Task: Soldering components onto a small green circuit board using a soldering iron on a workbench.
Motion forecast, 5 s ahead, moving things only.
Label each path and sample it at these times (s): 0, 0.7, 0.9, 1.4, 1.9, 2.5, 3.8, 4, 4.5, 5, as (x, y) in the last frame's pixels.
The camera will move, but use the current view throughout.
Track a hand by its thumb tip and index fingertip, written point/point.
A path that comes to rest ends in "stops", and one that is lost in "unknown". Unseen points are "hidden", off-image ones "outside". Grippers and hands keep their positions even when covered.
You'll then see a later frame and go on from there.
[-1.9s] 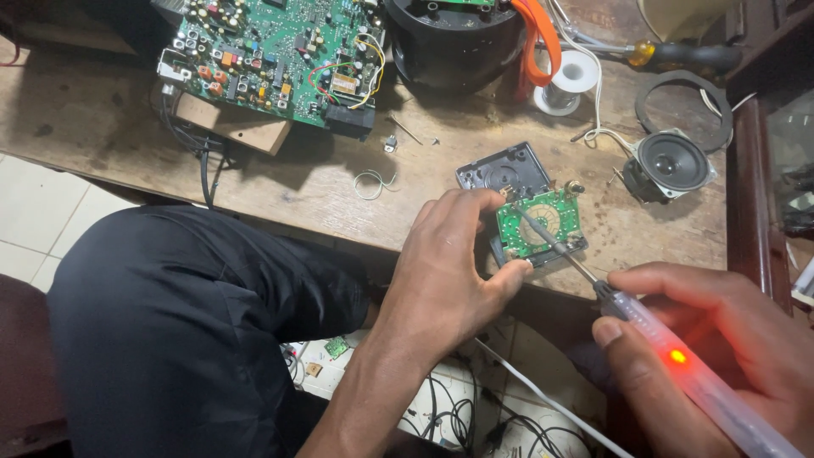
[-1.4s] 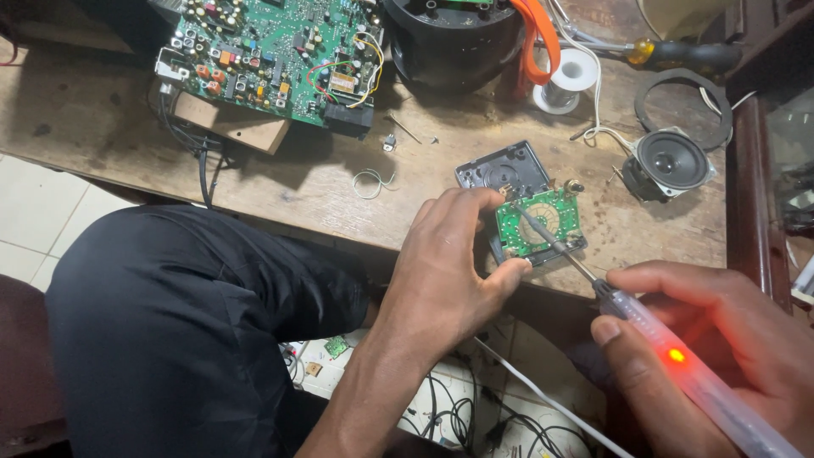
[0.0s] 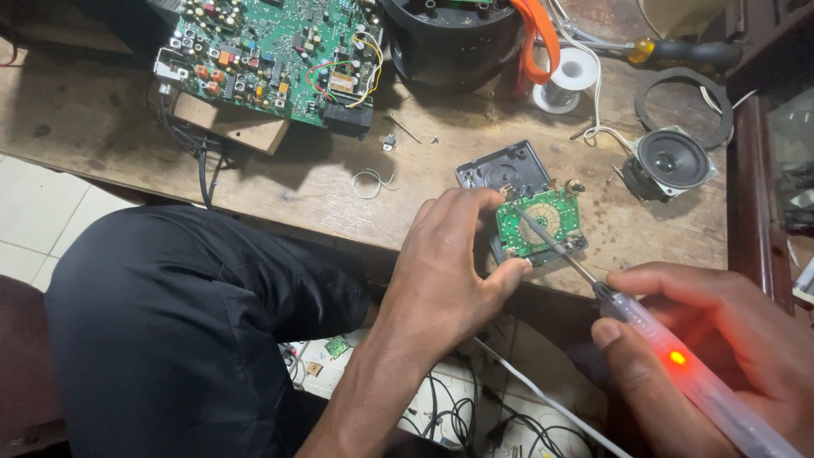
soldering iron with translucent handle and red light: (647, 331) (647, 330) (645, 329) (646, 330) (653, 333) (681, 335) (666, 343) (658, 341) stops
right hand: (604, 322)/(618, 280) (602, 323)/(617, 281) (603, 321)/(617, 280) (602, 322)/(616, 281) (608, 326)/(624, 285) (636, 324)/(655, 277) (618, 330)/(634, 289) (612, 330)/(627, 284) stops

